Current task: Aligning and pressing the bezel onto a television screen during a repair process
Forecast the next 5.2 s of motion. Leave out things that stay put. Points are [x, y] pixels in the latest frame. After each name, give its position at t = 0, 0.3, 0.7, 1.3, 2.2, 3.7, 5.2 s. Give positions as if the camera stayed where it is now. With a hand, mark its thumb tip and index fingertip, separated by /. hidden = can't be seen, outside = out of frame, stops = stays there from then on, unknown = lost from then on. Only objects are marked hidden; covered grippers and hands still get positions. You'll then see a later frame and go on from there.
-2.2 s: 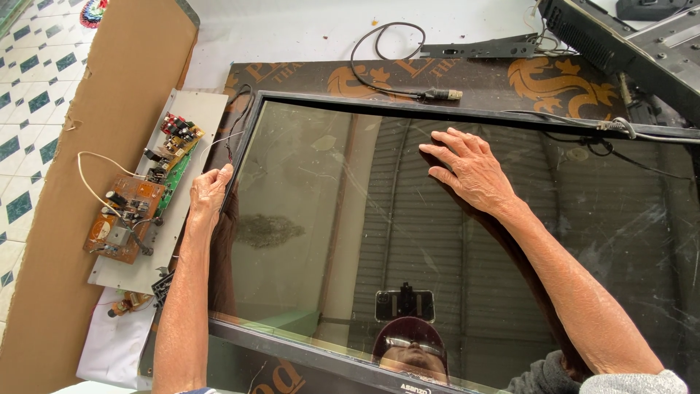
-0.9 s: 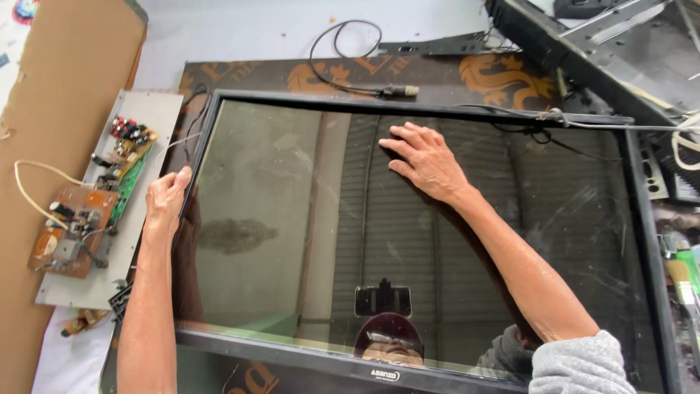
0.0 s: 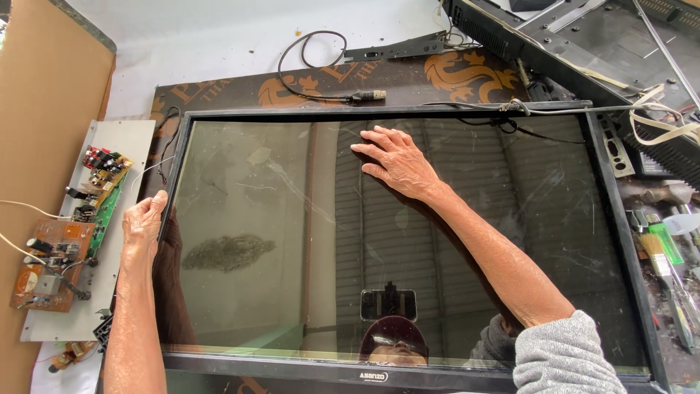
left hand: [164, 192]/[140, 217] [164, 191]/[141, 217] [163, 192]/[140, 218] [164, 196]/[167, 214] [166, 193]/[143, 217] stops

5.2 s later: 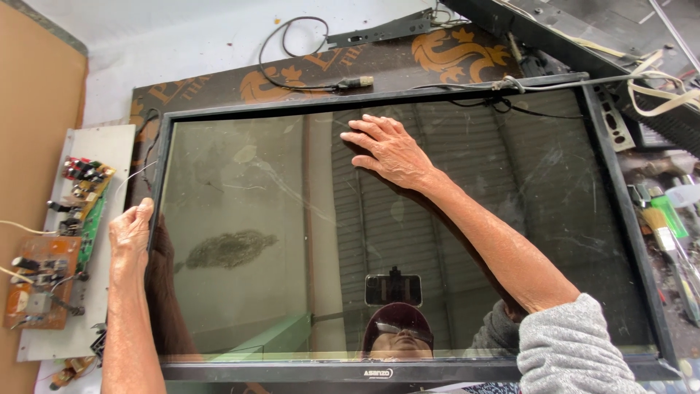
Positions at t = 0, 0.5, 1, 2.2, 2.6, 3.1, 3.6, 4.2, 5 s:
left hand: [149, 199]/[129, 228] [149, 201]/[127, 227] [145, 202]/[150, 218] [148, 201]/[154, 217] [147, 202]/[154, 218] [147, 205]/[153, 223] stops
right hand: [354, 162]/[343, 134] [352, 166]/[347, 133] [349, 166]/[347, 133] [350, 167]/[347, 133] [352, 167]/[350, 124] [353, 166]/[354, 123] [353, 164]/[355, 130] [353, 163]/[355, 131] [354, 159]/[359, 120]

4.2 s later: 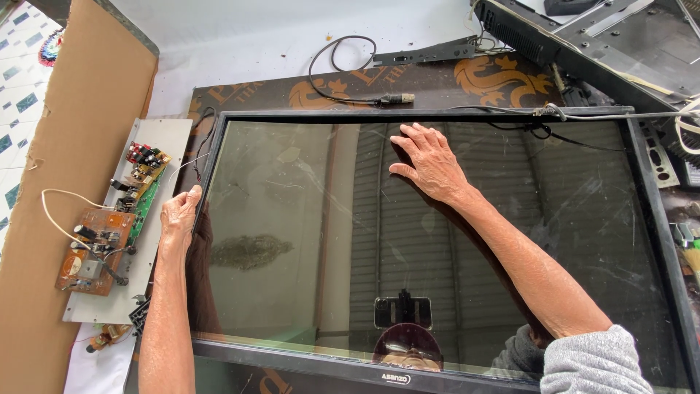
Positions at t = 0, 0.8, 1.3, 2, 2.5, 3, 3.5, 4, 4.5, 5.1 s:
right hand: [389, 169]/[394, 140] [390, 166]/[398, 129] [390, 165]/[401, 120] [390, 167]/[401, 137] [390, 167]/[403, 138] [394, 160]/[403, 150] [392, 163]/[400, 153] [389, 170]/[400, 159] [389, 169]/[395, 152] [389, 166]/[400, 145]

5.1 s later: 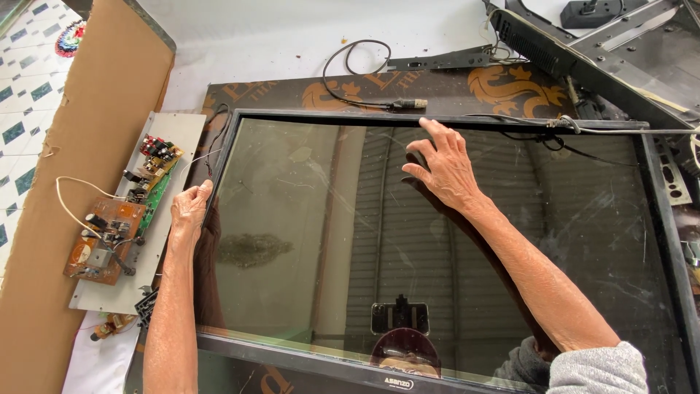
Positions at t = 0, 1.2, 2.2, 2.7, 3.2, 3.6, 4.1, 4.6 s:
right hand: [401, 167]/[412, 148] [399, 173]/[402, 131] [399, 175]/[403, 144] [397, 175]/[404, 149] [412, 154]/[432, 112] [421, 144]/[451, 101] [436, 138]/[420, 156] [435, 135]/[422, 156]

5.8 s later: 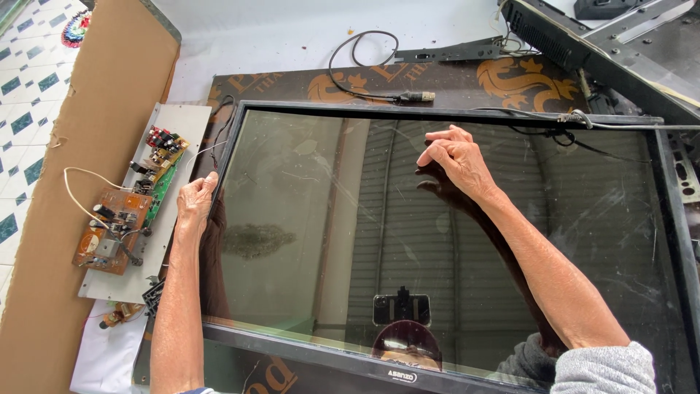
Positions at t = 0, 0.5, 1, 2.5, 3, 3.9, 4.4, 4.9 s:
right hand: [426, 147]/[418, 164] [422, 149]/[417, 154] [438, 132]/[431, 143] [422, 150]/[415, 148] [425, 144]/[418, 130] [400, 182]/[407, 125] [400, 181]/[401, 129] [402, 179]/[402, 133]

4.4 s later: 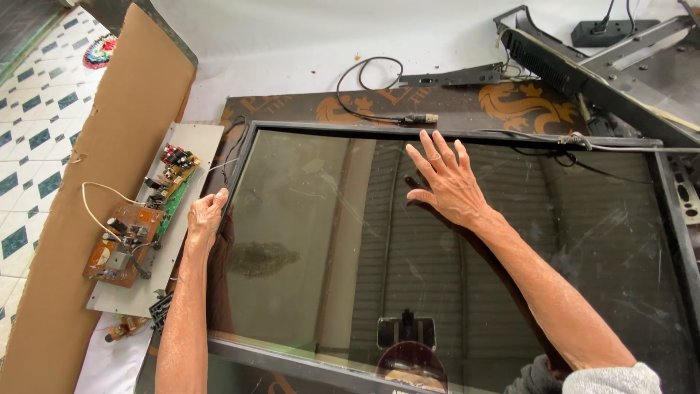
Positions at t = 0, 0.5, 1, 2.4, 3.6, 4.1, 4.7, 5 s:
left hand: [223, 191]/[224, 210] [224, 191]/[225, 209] [225, 190]/[225, 208] [228, 187]/[206, 209] [225, 192]/[225, 211] stops
right hand: [406, 195]/[407, 146] [408, 194]/[408, 150] [408, 194]/[409, 153] [410, 192]/[417, 146] [408, 192]/[416, 160] [407, 192]/[413, 156] [407, 192]/[412, 147] [409, 189]/[419, 146]

